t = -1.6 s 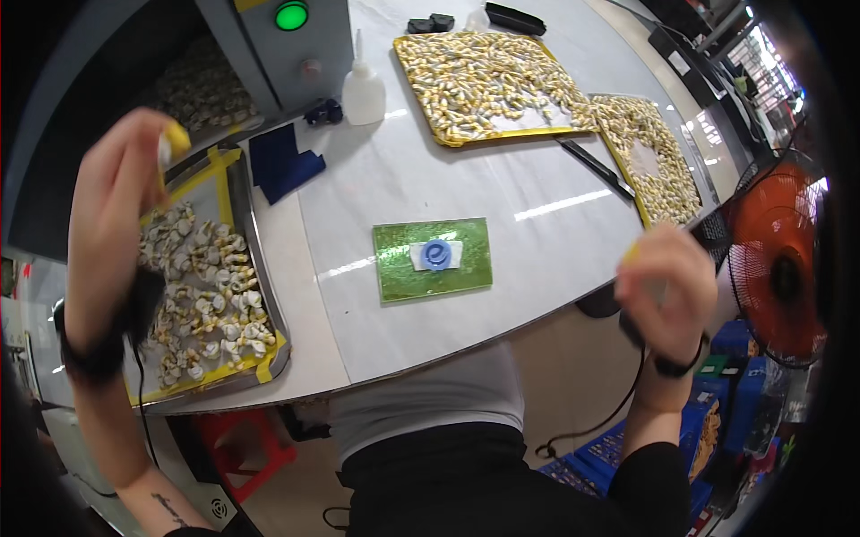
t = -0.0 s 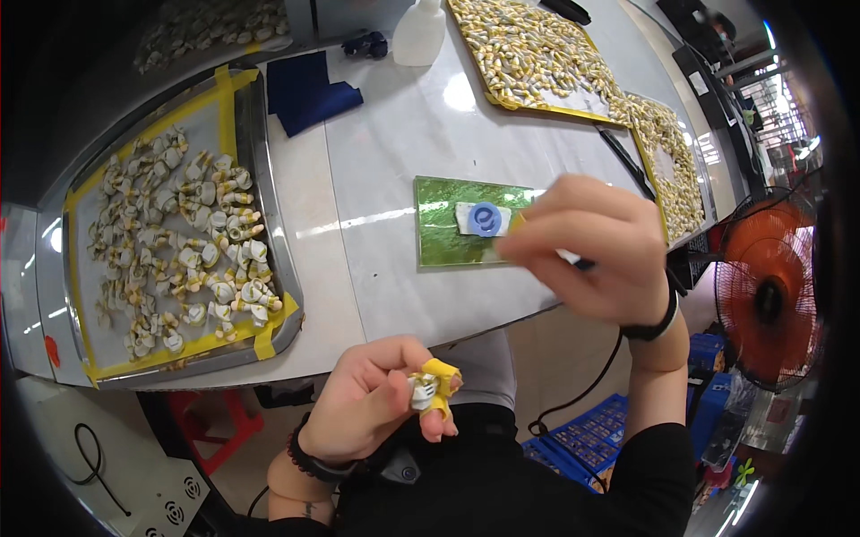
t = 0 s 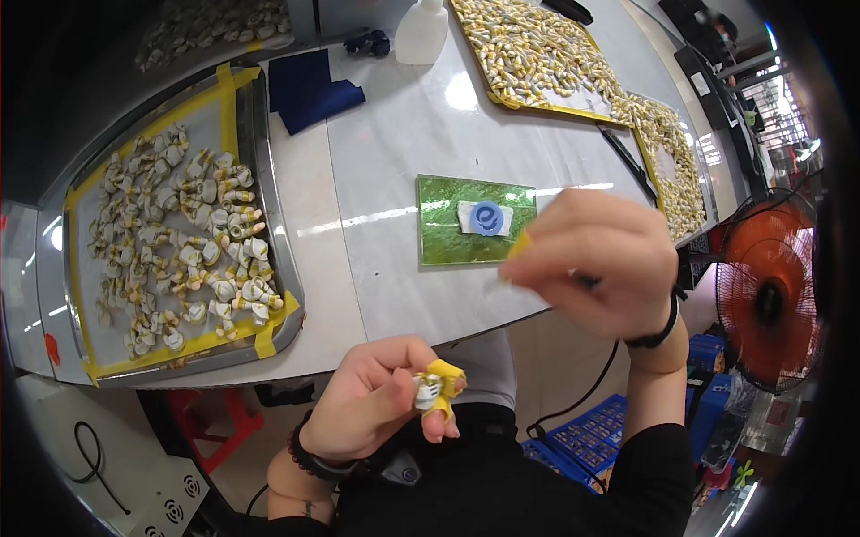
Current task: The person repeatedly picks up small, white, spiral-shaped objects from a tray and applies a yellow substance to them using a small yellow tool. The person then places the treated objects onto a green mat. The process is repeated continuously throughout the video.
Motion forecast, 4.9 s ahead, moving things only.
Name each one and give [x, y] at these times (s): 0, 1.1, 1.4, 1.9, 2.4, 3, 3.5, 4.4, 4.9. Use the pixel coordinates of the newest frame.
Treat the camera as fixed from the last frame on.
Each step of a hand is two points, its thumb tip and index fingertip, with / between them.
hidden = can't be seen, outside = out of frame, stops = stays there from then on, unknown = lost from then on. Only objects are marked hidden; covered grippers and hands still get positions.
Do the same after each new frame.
white and gold figurine torso: [427, 391] [459, 393] [473, 409] [408, 412] [400, 411] [390, 430] [391, 425] [444, 433] [454, 446]
small white and gold figurine arm: [497, 257] [483, 405] [495, 422] [427, 426] [420, 427] [414, 446] [417, 442] [475, 439] [485, 451]
small white and gold figurine arm: hidden hidden hidden hidden [689, 162] [533, 217] [503, 227] [464, 416] [467, 429]
left hand: [402, 379]/[450, 381] [464, 427]/[466, 361] [489, 448]/[465, 383] [424, 439]/[412, 382] [420, 439]/[403, 380] [410, 464]/[398, 399] [411, 460]/[396, 394] [484, 470]/[448, 413] [472, 453]/[450, 419]
right hand: [525, 275]/[518, 268] [510, 399]/[520, 401] [537, 415]/[523, 429] [687, 189]/[684, 181] [689, 168]/[685, 155] [544, 221]/[548, 214] [536, 236]/[523, 219] [478, 407]/[483, 404] [474, 424]/[492, 420]

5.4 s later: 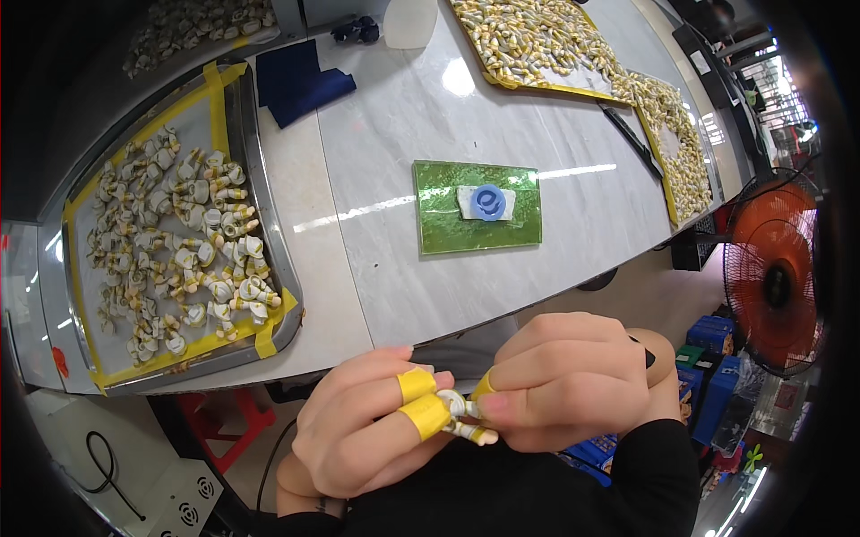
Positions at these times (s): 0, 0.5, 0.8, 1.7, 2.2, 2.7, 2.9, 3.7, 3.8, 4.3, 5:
white and gold figurine torso: [450, 408] [456, 421] [463, 428] hidden hidden hidden hidden hidden hidden hidden hidden
white and gold figurine torso: hidden hidden hidden hidden [227, 418] [301, 413] [325, 410] [395, 396] [405, 390] [437, 406] [443, 411]
small white and gold figurine arm: [476, 434] [476, 446] [484, 452] hidden hidden hidden hidden hidden hidden hidden hidden
small white and gold figurine arm: [472, 408] [461, 433] [472, 439] hidden hidden hidden hidden hidden hidden hidden hidden
small white and gold figurine arm: hidden hidden hidden hidden hidden hidden hidden [488, 214] [489, 221] [484, 292] [465, 424]
left hand: [465, 401]/[432, 386] [467, 435]/[452, 402] [473, 442]/[458, 414] [153, 72]/[143, 52] [174, 408]/[200, 360] [357, 432]/[403, 414] [355, 436]/[389, 408] [358, 407]/[419, 372] [365, 395]/[430, 371] [404, 397]/[451, 395] [467, 426]/[445, 378]
right hand: [485, 401]/[484, 395] [483, 438]/[483, 421] [480, 441]/[481, 424] [587, 354]/[599, 322] [615, 77]/[614, 65] [579, 56]/[573, 46] [575, 109]/[559, 95] [522, 218]/[511, 206] [526, 230]/[515, 216] [468, 384]/[452, 375] [513, 407]/[506, 397]

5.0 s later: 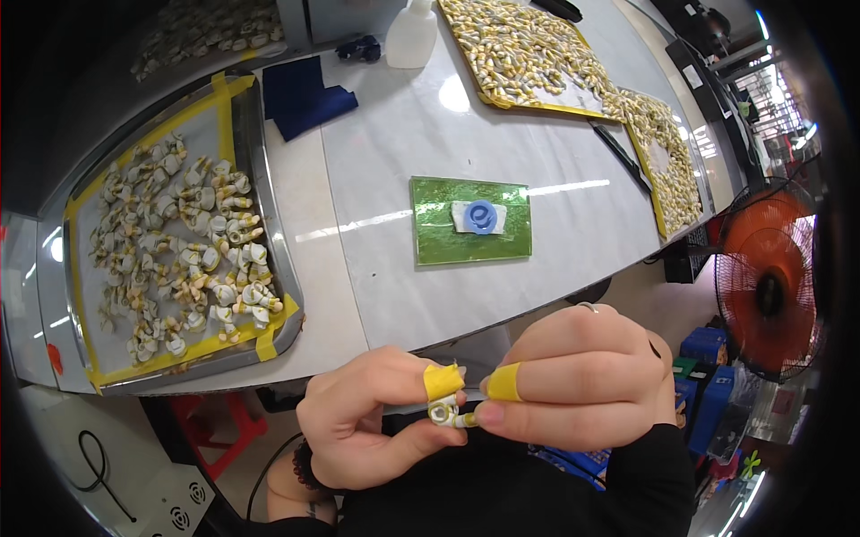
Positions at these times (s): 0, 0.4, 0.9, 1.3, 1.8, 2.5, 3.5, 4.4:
white and gold figurine torso: [443, 411] [385, 402] [387, 399] [396, 412] [385, 414] [449, 424] [451, 411] [457, 421]
small white and gold figurine arm: [466, 420] [403, 414] [400, 414] [414, 427] [404, 425] [480, 430] [469, 432] [475, 444]
small white and gold figurine arm: hidden hidden hidden [576, 186] [489, 230] [465, 407] [474, 408] [462, 431]
left hand: [467, 425]/[446, 379] [402, 422]/[386, 369] [397, 428]/[391, 371] [415, 440]/[400, 384] [409, 443]/[391, 387] [472, 432]/[447, 401] [477, 415]/[440, 377] [467, 439]/[465, 407]
right hand: [511, 405]/[505, 392] [716, 160]/[723, 143] [669, 163]/[667, 160] [602, 189]/[598, 171] [522, 237]/[505, 222] [481, 398]/[485, 394] [487, 404]/[485, 392] [479, 438]/[479, 413]

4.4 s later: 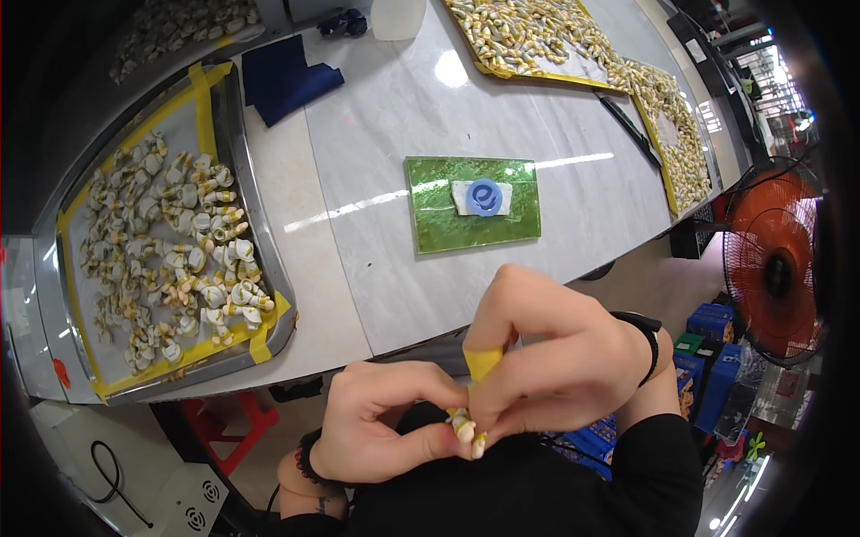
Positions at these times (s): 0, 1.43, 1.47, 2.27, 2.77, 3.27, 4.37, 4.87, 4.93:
white and gold figurine torso: hidden hidden hidden [424, 494] [410, 471] [401, 463] [412, 408] [447, 405] [455, 406]
small white and gold figurine arm: hidden hidden hidden hidden hidden [568, 30] [487, 208] hidden hidden
left hand: [471, 439]/[468, 406] [186, 41]/[183, 13] [189, 39]/[185, 11] [425, 523]/[435, 480] [406, 505]/[417, 450] [401, 500]/[408, 436] [370, 417]/[432, 385] [418, 390]/[471, 388] [426, 389]/[478, 384]
right hand: [483, 440]/[482, 416] [594, 369]/[619, 337] [600, 363]/[626, 332] [564, 49]/[559, 40] [560, 53]/[556, 46] [573, 40]/[562, 30] [520, 216]/[507, 206] [475, 372]/[461, 370] [474, 371]/[460, 368]

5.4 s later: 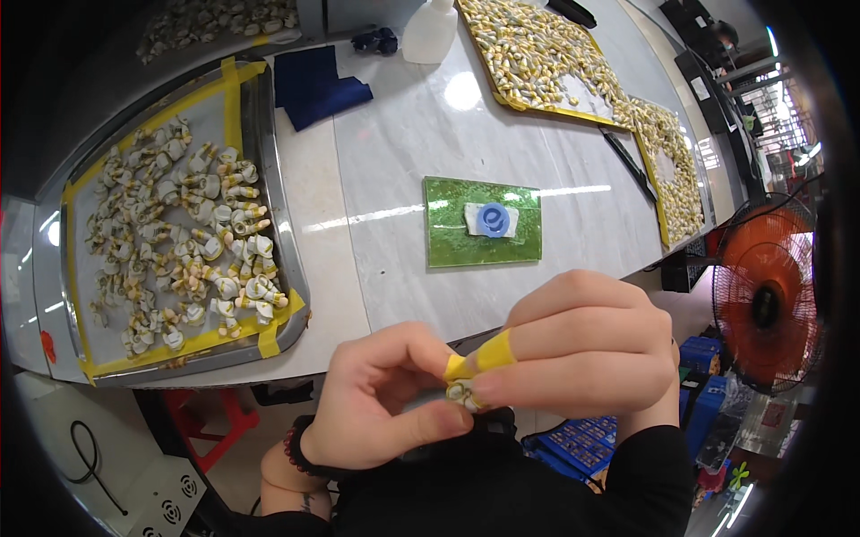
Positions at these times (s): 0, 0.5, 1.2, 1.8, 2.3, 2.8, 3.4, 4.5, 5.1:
white and gold figurine torso: [464, 395] [467, 415] [393, 393] [376, 397] [367, 393] [411, 405] [399, 412] [466, 434] [458, 418]
small white and gold figurine arm: hidden [501, 426] [405, 405] [392, 410] [381, 407] [435, 419] [423, 423] [497, 439] [485, 427]
small white and gold figurine arm: hidden hidden hidden hidden hidden [538, 246] hidden [483, 418] [477, 401]
left hand: [459, 422]/[460, 373] [485, 441]/[462, 397] [406, 422]/[382, 360] [396, 427]/[361, 371] [385, 425]/[353, 367] [437, 435]/[405, 380] [422, 446]/[390, 387] [477, 432]/[457, 415] [477, 418]/[452, 396]
right hand: [507, 389]/[496, 369] [550, 408]/[548, 406] [657, 155]/[659, 148] [667, 142]/[671, 142] [667, 157]/[667, 151] [565, 243]/[557, 226] [519, 229]/[521, 220] [494, 410]/[514, 407] [491, 395]/[500, 388]

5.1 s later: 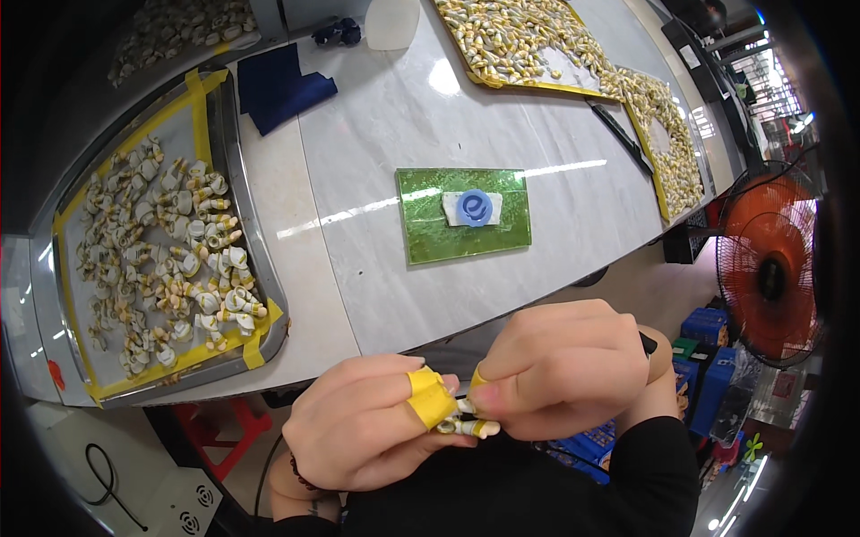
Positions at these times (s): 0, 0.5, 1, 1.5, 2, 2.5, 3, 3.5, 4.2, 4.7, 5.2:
white and gold figurine torso: [450, 420] [450, 404] [463, 420] [467, 421] [470, 423] hidden hidden hidden hidden hidden hidden
white and gold figurine torso: hidden hidden hidden hidden hidden hidden hidden [424, 477] [402, 475] [389, 461] [398, 405]
small white and gold figurine arm: [466, 404] [442, 423] [466, 429] [462, 426] [475, 427] hidden hidden hidden hidden hidden hidden
small white and gold figurine arm: hidden hidden hidden hidden hidden hidden hidden hidden [546, 63] [525, 123] [485, 220]
left hand: [472, 418]/[441, 400] [459, 421]/[438, 375] [466, 435]/[459, 412] [459, 440]/[457, 403] [470, 442]/[461, 413] [117, 229]/[105, 191] [162, 53]/[162, 36] [420, 481]/[456, 462] [385, 514]/[433, 462] [370, 499]/[417, 440] [364, 426]/[412, 378]
right hand: [483, 397]/[490, 391] [487, 408]/[486, 391] [482, 432]/[488, 419] [491, 441]/[498, 415] [491, 443]/[491, 420] [555, 365]/[568, 336] [597, 314]/[617, 301] [571, 73]/[565, 61] [561, 65]/[553, 56] [547, 97]/[535, 84] [520, 220]/[501, 204]

